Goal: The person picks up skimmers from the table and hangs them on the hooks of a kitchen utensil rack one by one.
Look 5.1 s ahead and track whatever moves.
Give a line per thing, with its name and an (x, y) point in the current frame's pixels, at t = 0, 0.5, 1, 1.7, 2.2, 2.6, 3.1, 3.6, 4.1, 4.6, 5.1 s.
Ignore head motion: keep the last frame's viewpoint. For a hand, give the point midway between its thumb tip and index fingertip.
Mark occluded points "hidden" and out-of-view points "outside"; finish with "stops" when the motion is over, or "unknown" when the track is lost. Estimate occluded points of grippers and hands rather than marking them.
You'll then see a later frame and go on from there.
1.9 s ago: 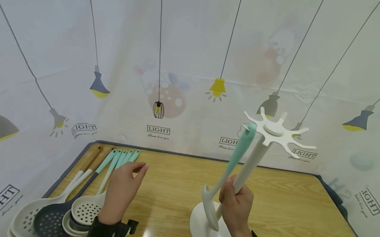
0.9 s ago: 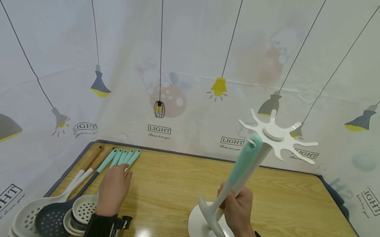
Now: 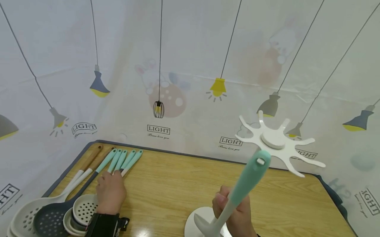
white skimmer with mint handle: (231, 205) (230, 213) (228, 216) (231, 207) stops
white skimmer with mint handle: (120, 176) (122, 178) (123, 179) (125, 178) (126, 171) (130, 165) (141, 163) (152, 160) (158, 161) (167, 165) (177, 179)
left hand: (122, 177) (122, 178) (124, 183) (125, 180) (130, 169) (136, 162) (146, 159) (156, 161) (162, 162) (171, 167) (180, 178)
right hand: (218, 197) (216, 204) (215, 205) (217, 201) stops

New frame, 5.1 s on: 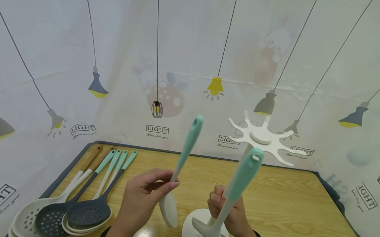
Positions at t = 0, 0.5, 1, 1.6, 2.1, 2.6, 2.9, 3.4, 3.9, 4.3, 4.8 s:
white skimmer with mint handle: (175, 176) (178, 184) (181, 189) (183, 192) (186, 193) (189, 194) (189, 195) (192, 195) (198, 195) (206, 196) (207, 196)
left hand: (178, 176) (182, 182) (183, 188) (185, 191) (186, 192) (189, 193) (191, 193) (193, 194) (200, 196) (205, 201) (207, 202)

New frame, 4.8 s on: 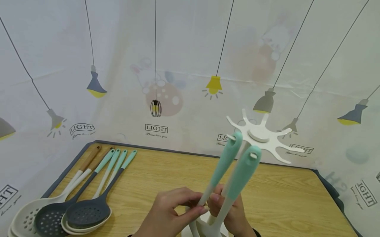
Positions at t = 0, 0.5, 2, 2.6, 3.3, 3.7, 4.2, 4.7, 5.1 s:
dark gray skimmer with mint handle: (114, 179) (114, 179) (114, 179) (114, 179) (115, 180) (115, 179) (120, 183) (123, 183) (123, 182)
left hand: (206, 201) (200, 191) (140, 174) (131, 175) (123, 180) (120, 181) (119, 185) (122, 187) (125, 185)

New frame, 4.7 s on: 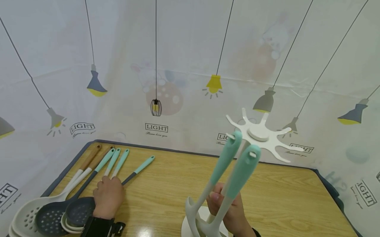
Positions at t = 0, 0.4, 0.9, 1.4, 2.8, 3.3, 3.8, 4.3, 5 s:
dark gray skimmer with mint handle: (123, 182) (123, 182) (123, 177) (125, 172) (136, 165) (139, 166) (141, 162) (148, 162) (155, 163)
left hand: (122, 186) (125, 184) (128, 177) (130, 171) (142, 163) (145, 163) (147, 162) (153, 162) (158, 161)

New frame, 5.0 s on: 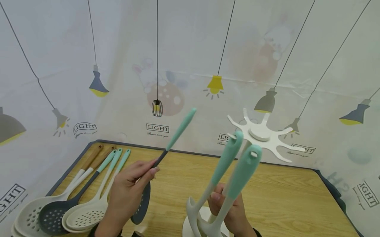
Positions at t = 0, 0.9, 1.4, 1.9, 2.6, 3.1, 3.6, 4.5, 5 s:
dark gray skimmer with mint handle: (157, 163) (172, 164) (177, 163) (182, 164) (185, 166) (188, 167) (192, 170) (199, 171) (200, 170)
left hand: (160, 161) (174, 162) (178, 163) (182, 164) (184, 166) (186, 168) (191, 170) (197, 173) (197, 173)
right hand: (214, 194) (214, 194) (214, 194) (214, 194) (214, 194) (214, 194) (213, 195) (214, 199) (217, 201)

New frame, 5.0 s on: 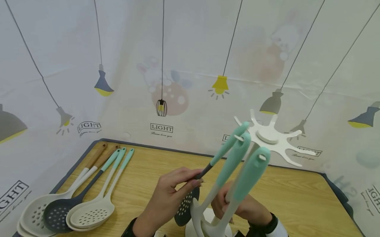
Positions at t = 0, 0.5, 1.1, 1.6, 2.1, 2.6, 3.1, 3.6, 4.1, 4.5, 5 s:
white utensil rack with hooks: (240, 172) (241, 173) (240, 173) (241, 170) (241, 164) (241, 161) (239, 155) (240, 151) (241, 149) stops
white skimmer with mint handle: (235, 203) (235, 203) (234, 203) (230, 198) (225, 183) (224, 165) (224, 150) (225, 143) (226, 140) stops
white skimmer with mint handle: (212, 194) (212, 194) (213, 192) (213, 186) (214, 169) (221, 156) (222, 148) (224, 142) (226, 140) (229, 139) (230, 138)
dark gray skimmer with mint handle: (204, 171) (209, 173) (211, 172) (215, 166) (222, 154) (236, 144) (239, 139) (248, 134) (251, 133) stops
left hand: (201, 175) (202, 177) (182, 174) (175, 172) (173, 171) (173, 174) (152, 175) (133, 171) (127, 176) (125, 180) (121, 183)
right hand: (222, 203) (223, 204) (220, 202) (218, 198) (216, 185) (223, 173) (223, 166) (224, 159) (225, 156) stops

